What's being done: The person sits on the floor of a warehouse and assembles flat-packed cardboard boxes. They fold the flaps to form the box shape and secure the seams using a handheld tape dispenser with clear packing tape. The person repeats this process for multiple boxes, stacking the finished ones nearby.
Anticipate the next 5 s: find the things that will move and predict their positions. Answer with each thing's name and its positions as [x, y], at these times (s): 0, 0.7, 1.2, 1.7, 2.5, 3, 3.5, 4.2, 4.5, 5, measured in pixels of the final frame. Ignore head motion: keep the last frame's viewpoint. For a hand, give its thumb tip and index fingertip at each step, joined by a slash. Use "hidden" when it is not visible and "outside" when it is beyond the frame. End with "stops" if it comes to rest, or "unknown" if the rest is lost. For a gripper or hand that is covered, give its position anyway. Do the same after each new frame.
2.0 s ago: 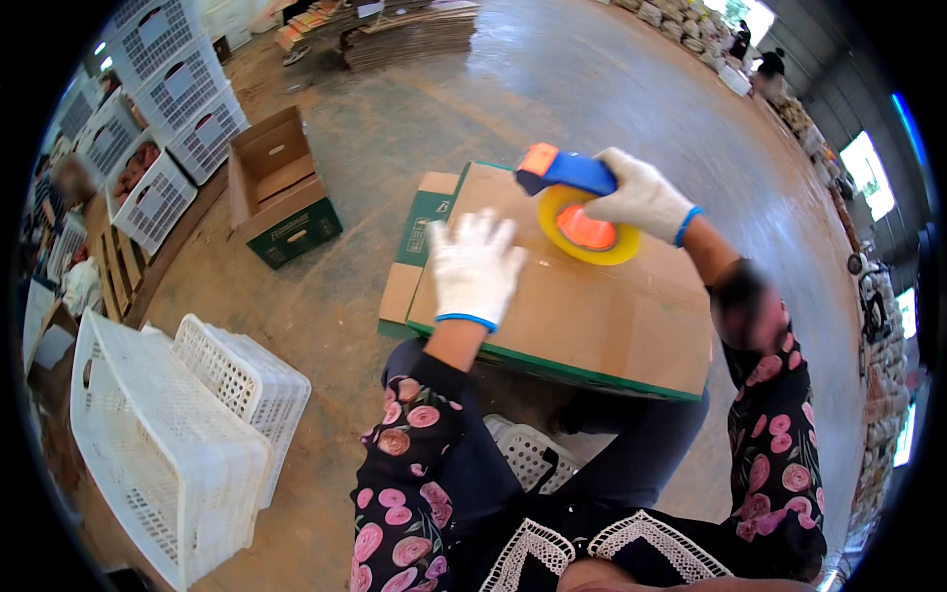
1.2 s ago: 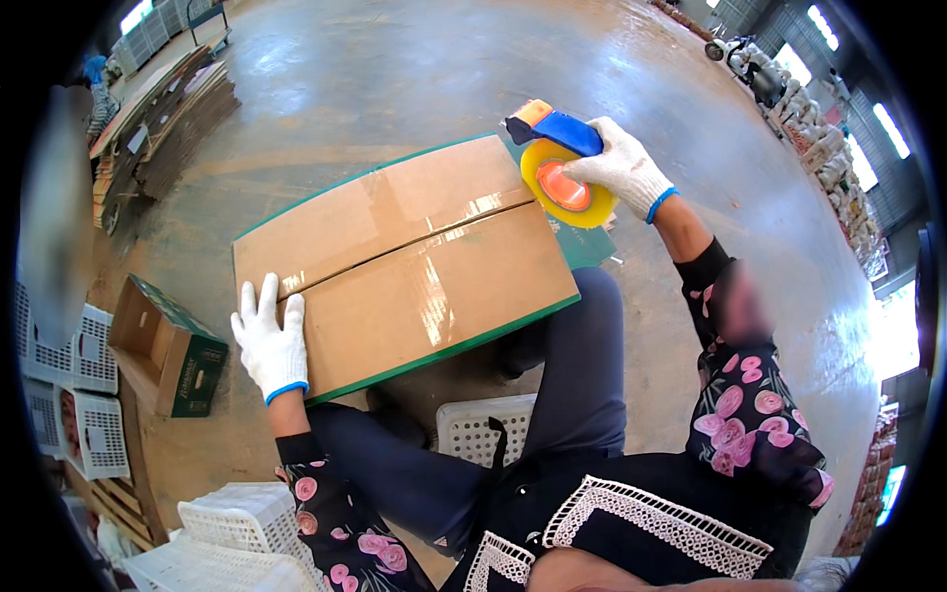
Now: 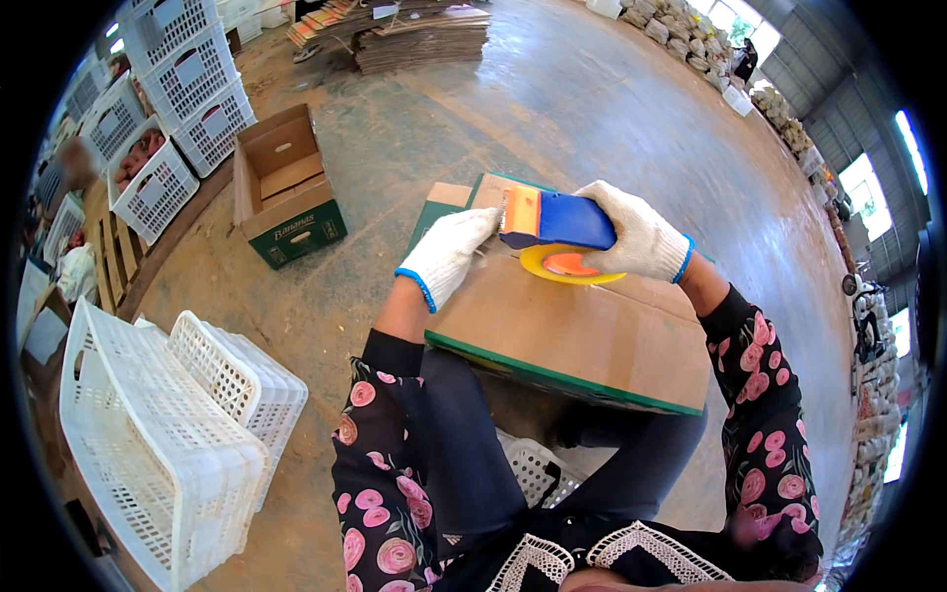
blue and orange tape dispenser with yellow roll: [562, 232] [589, 234] [604, 243] [589, 239] [634, 260] [754, 358] [711, 341] [735, 372] [719, 348] [687, 367]
assembled green and brown cardboard box: [570, 303] [570, 303] [576, 305] [565, 299] [596, 307] [599, 302] [634, 302] [584, 280] [628, 295] [562, 271]
left hand: [491, 209]/[504, 223] [412, 202]/[416, 216] [450, 237]/[454, 249] [442, 254]/[415, 248] [486, 244]/[480, 215] [473, 241]/[468, 207] [560, 252]/[571, 218] [713, 341]/[722, 321] [707, 323]/[721, 314] [697, 336]/[676, 324]
right hand: [579, 260]/[574, 205] [605, 262]/[609, 212] [624, 271]/[626, 222] [606, 266]/[610, 219] [647, 291]/[652, 242] [764, 393]/[771, 348] [721, 372]/[725, 340] [739, 397]/[746, 362] [729, 373]/[733, 346] [678, 365]/[684, 339]

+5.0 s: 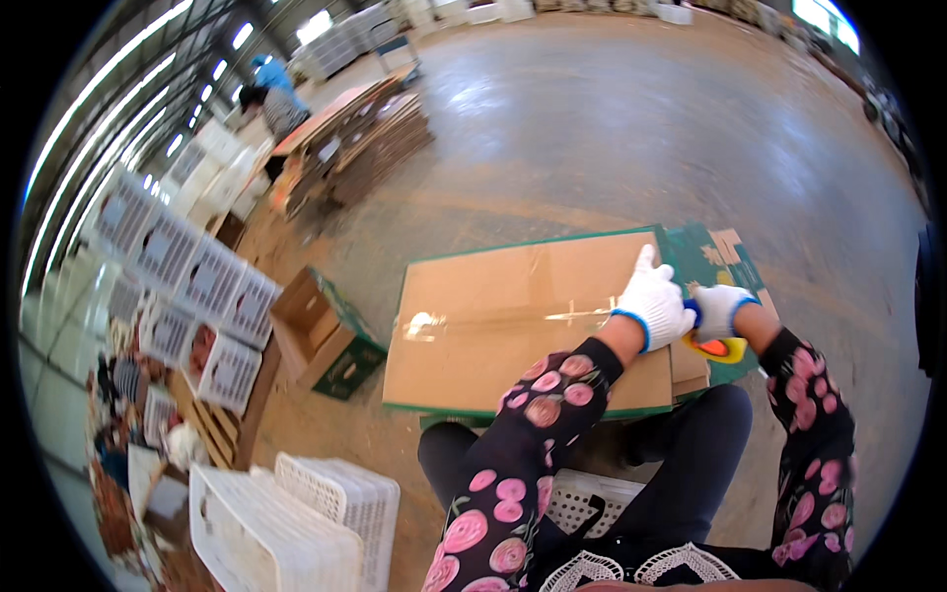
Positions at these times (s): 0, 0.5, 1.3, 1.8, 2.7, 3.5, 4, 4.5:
blue and orange tape dispenser with yellow roll: [713, 340] [689, 427] [713, 301] [718, 359] [741, 352] [707, 281] [706, 283] [765, 394]
assembled green and brown cardboard box: [525, 321] [522, 324] [582, 334] [582, 334] [582, 334] [596, 323] [604, 314] [609, 343]
left hand: [689, 314]/[665, 311] [399, 334]/[393, 339] [544, 481]/[559, 475] [652, 321]/[661, 337] [534, 194]/[542, 201] [580, 220]/[582, 235] [588, 190]/[588, 180] [630, 252]/[631, 223]
right hand: [698, 346]/[700, 311] [729, 426]/[703, 403] [731, 307]/[718, 252] [724, 402]/[731, 325] [743, 397]/[765, 332] [719, 318]/[734, 267] [716, 310]/[736, 279] [764, 428]/[786, 384]

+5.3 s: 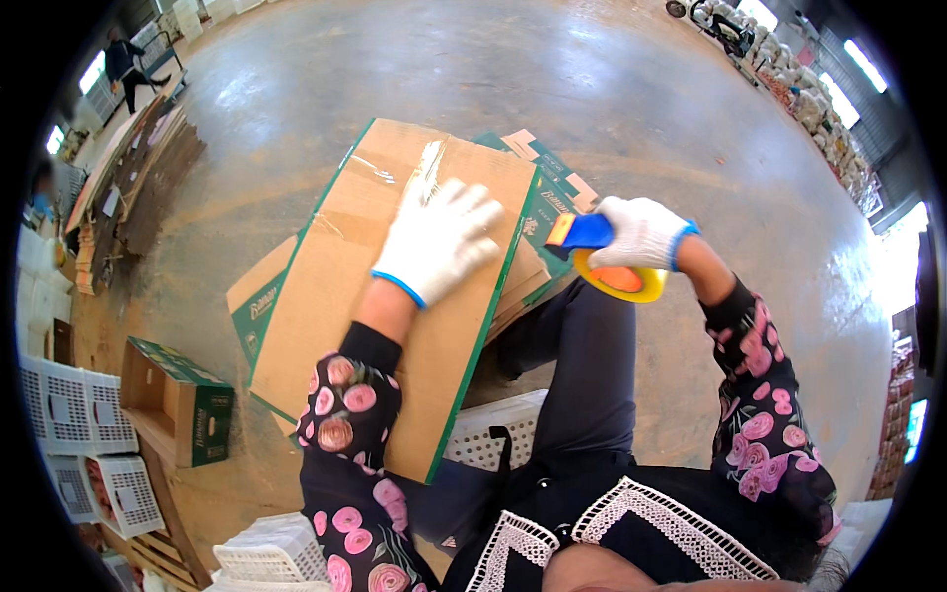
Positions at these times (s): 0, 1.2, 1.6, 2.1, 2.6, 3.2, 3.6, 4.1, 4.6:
blue and orange tape dispenser with yellow roll: [604, 253] [508, 371] [510, 361] [497, 368] [537, 388] [566, 358] [580, 306] [586, 307] [574, 316]
assembled green and brown cardboard box: [397, 289] [380, 293] [422, 278] [393, 298] [382, 305] [369, 313] [390, 264] [321, 201] [71, 307]
left hand: [490, 243]/[492, 212] [254, 247]/[257, 260] [303, 291]/[281, 269] [429, 316]/[420, 271] unknown
right hand: [597, 260]/[606, 220] [534, 416]/[534, 343] [527, 408]/[522, 343] [526, 411]/[522, 346] [562, 417]/[569, 379] [546, 347]/[547, 319] [625, 266]/[593, 272] [615, 275]/[593, 284] [599, 285]/[583, 288]

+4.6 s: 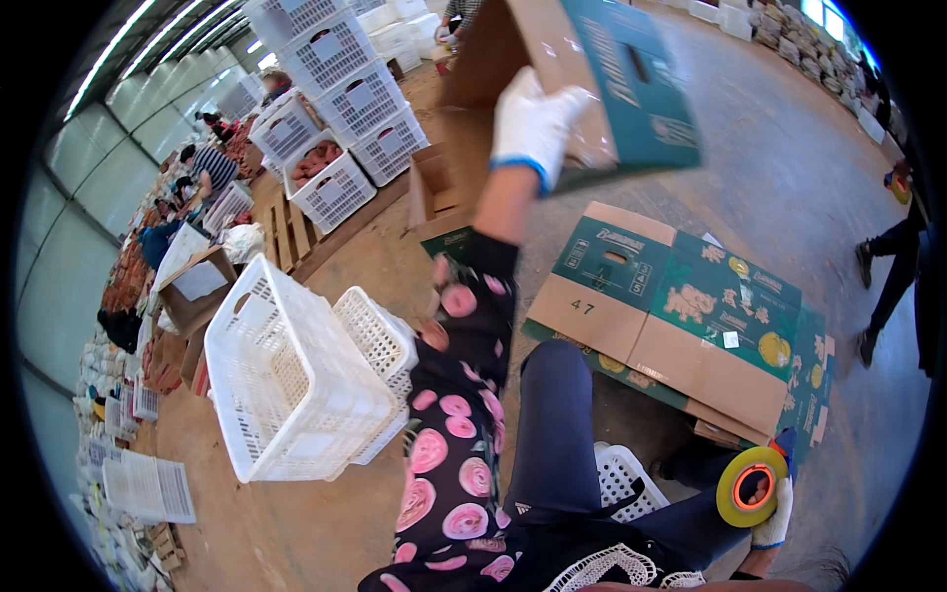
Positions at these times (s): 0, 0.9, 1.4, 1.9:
assembled green and brown cardboard box: [577, 81] [458, 147] stops
flattened green banana carton: [669, 314] [676, 322] [685, 328] [697, 317]
left hand: [585, 95]/[576, 84] [604, 369]/[610, 371] [604, 352]/[610, 357] [622, 329]/[626, 330]

